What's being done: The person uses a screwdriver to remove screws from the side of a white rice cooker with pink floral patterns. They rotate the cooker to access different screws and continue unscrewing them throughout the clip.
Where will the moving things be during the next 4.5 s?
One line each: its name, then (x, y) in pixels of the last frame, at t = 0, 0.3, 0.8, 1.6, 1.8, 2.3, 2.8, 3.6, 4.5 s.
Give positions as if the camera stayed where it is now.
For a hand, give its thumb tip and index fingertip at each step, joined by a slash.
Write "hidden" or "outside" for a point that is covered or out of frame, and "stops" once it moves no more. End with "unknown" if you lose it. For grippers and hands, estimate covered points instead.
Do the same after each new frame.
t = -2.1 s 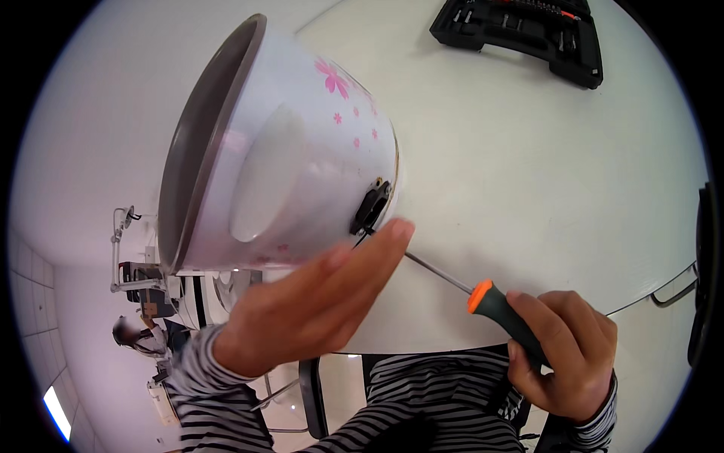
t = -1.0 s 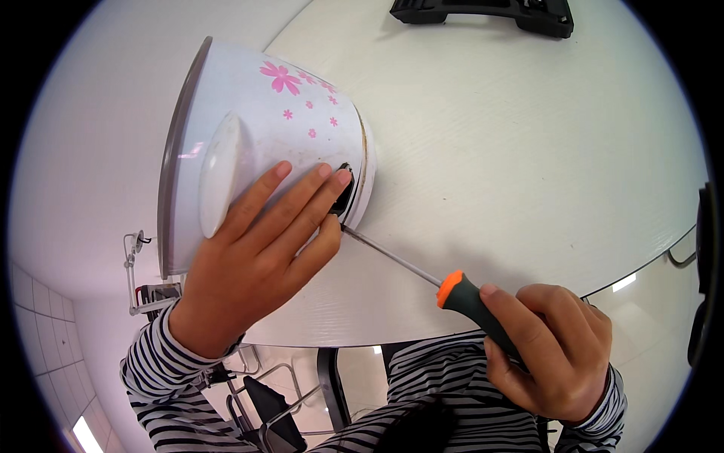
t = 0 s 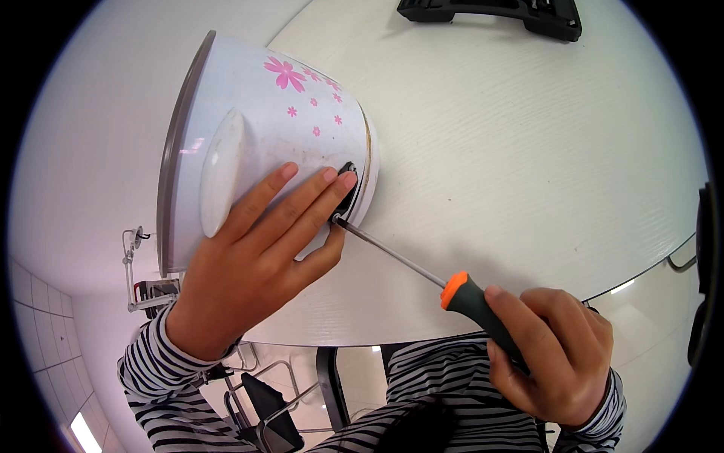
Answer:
orange and dark green screwdriver: (459, 292) (461, 290) (448, 303) (452, 295) (453, 297) (451, 298) (451, 298) (454, 298) (450, 290)
right hand: (510, 339)/(507, 290) (507, 338)/(502, 288) (503, 332)/(472, 321) (518, 325)/(483, 311) (518, 324)/(484, 313) (518, 324)/(482, 313) (517, 325)/(481, 312) (516, 322)/(484, 308) (486, 342)/(495, 301)

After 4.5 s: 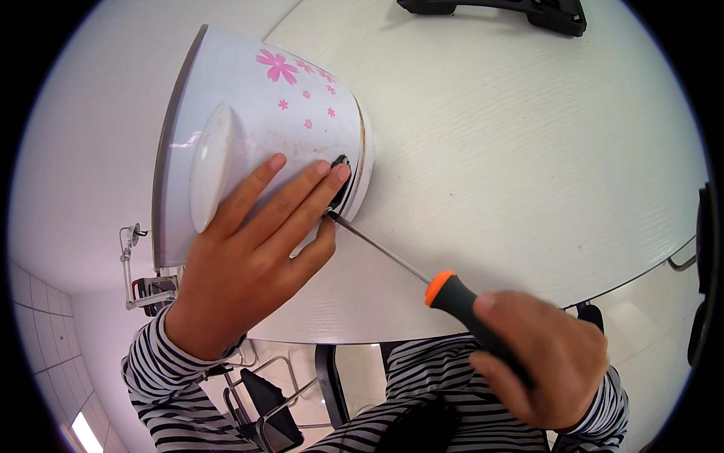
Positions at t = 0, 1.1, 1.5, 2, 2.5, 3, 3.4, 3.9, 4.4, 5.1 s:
orange and dark green screwdriver: (445, 291) (426, 275) (421, 269) (418, 271) (408, 279) (411, 280) (422, 273) (418, 284) (415, 276) (409, 270)
white rice cooker with pink flowers: (261, 144) (253, 140) (253, 140) (253, 140) (248, 141) (246, 150) (231, 142) stops
left hand: (310, 241)/(313, 230) (288, 235)/(300, 221) (289, 243)/(300, 223) (287, 244)/(301, 221) (282, 248)/(297, 220) (198, 240)/(166, 197) (348, 337)/(344, 305) (442, 325)/(454, 280) (421, 327)/(449, 281) (406, 308)/(433, 272)
right hand: (482, 346)/(492, 303) (482, 364)/(516, 296) (477, 388)/(522, 292) (469, 371)/(521, 296) (463, 366)/(488, 301) (468, 348)/(472, 314) (472, 320)/(487, 285) (447, 356)/(454, 323) (438, 368)/(465, 332) (427, 357)/(459, 316)

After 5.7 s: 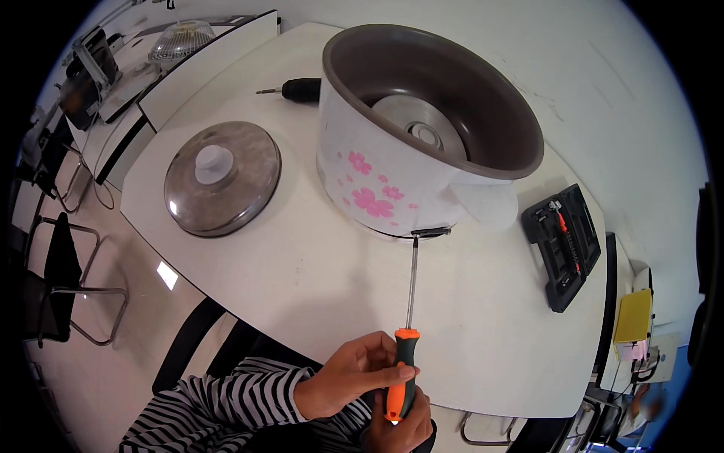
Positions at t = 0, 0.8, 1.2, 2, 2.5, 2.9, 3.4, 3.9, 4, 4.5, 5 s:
orange and dark green screwdriver: (407, 336) (411, 324) (400, 319) (406, 313) (404, 307) (400, 304) (406, 299) (415, 301) (414, 300) stops
left hand: (408, 368)/(413, 356) (409, 353)/(417, 342) (404, 346)/(408, 335) (409, 338)/(411, 325) (399, 335)/(404, 327) (395, 325)/(404, 319) (411, 328)/(411, 315) (412, 333)/(419, 314) (417, 332)/(419, 312) (406, 326)/(414, 312) (391, 304)/(388, 263)
right hand: (379, 392)/(414, 385) (405, 393)/(413, 369) (381, 393)/(410, 363) (379, 381)/(417, 361) (404, 385)/(392, 356) (399, 379)/(379, 353) (378, 363)/(422, 341) (414, 374)/(403, 349) (388, 369)/(429, 348) (422, 363)/(373, 352) (396, 355)/(426, 332)

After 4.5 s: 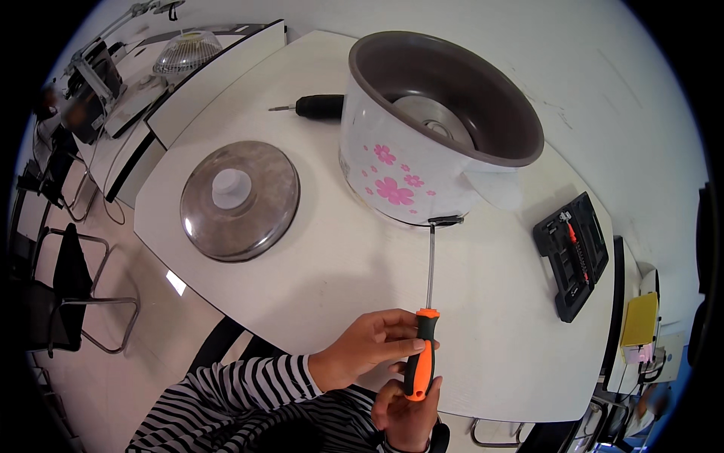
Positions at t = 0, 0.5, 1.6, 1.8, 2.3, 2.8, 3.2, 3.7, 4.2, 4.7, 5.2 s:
orange and dark green screwdriver: (428, 316) (430, 315) (529, 335) (547, 340) (627, 349) (692, 258) hidden (669, 124) (664, 127) (672, 147) (661, 145)
white rice cooker with pink flowers: (436, 134) (436, 134) (429, 152) (431, 159) (465, 190) (447, 175) (424, 167) (437, 166) stops
left hand: (424, 344)/(430, 329) (413, 330)/(409, 292) (454, 171)/(430, 158) (465, 177)/(439, 164) (503, 182)/(467, 180) (418, 80)/(395, 121) (367, 72)/(350, 117) (383, 76)/(364, 117) (380, 77)/(363, 119) stops
right hand: (437, 376)/(391, 367) (415, 371)/(442, 348) (531, 370)/(554, 349) (553, 376)/(574, 354) (638, 375)/(674, 347) unknown

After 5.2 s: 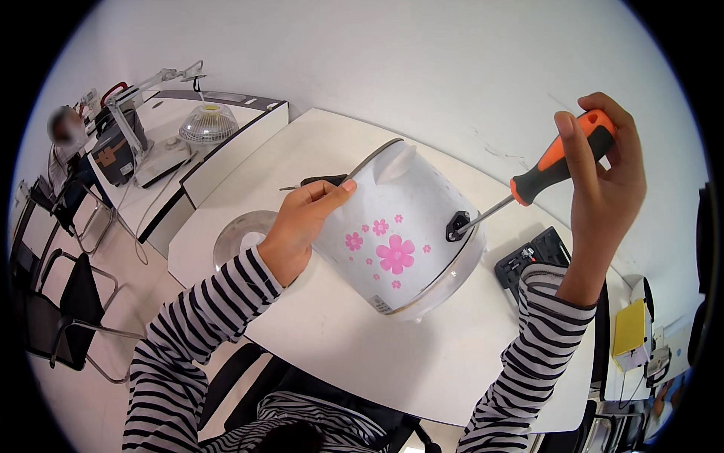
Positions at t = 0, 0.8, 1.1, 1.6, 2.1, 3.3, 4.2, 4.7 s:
orange and dark green screwdriver: (521, 190) (529, 315) (542, 342) (494, 412) (450, 428) (427, 434) outside outside
white rice cooker with pink flowers: (399, 230) (407, 232) (419, 244) (441, 276) (441, 289) (439, 308) stops
left hand: (352, 183)/(346, 207) (356, 187)/(346, 211) (392, 202)/(376, 222) (438, 278)/(415, 277) (438, 323)/(427, 318) (398, 411)/(405, 399) (412, 416)/(430, 405) (398, 439)/(410, 424)
right hand: (564, 118)/(581, 100) (562, 363)/(586, 344) (583, 387)/(606, 364) (519, 446)/(520, 436) outside/(460, 450) outside/(435, 452) outside/(478, 451) (484, 449)/(466, 447)

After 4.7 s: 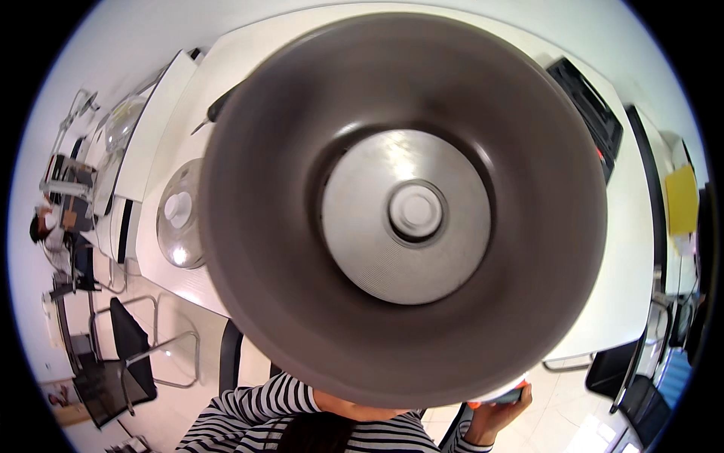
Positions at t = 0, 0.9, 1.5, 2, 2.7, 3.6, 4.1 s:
orange and dark green screwdriver: (480, 400) (450, 398) (432, 390) (425, 391) (429, 398) (482, 364) hidden
left hand: (402, 403)/(415, 383) (329, 417)/(318, 433) (381, 402)/(396, 397) (398, 401)/(403, 385) (405, 402)/(415, 383) (427, 385)/(434, 350) (469, 359)/(478, 313)
right hand: (535, 383)/(512, 382) (446, 415)/(466, 402) (432, 408)/(448, 394) (424, 414)/(444, 393) (428, 420)/(447, 398) (480, 413)/(487, 391) (506, 381)/(500, 359)

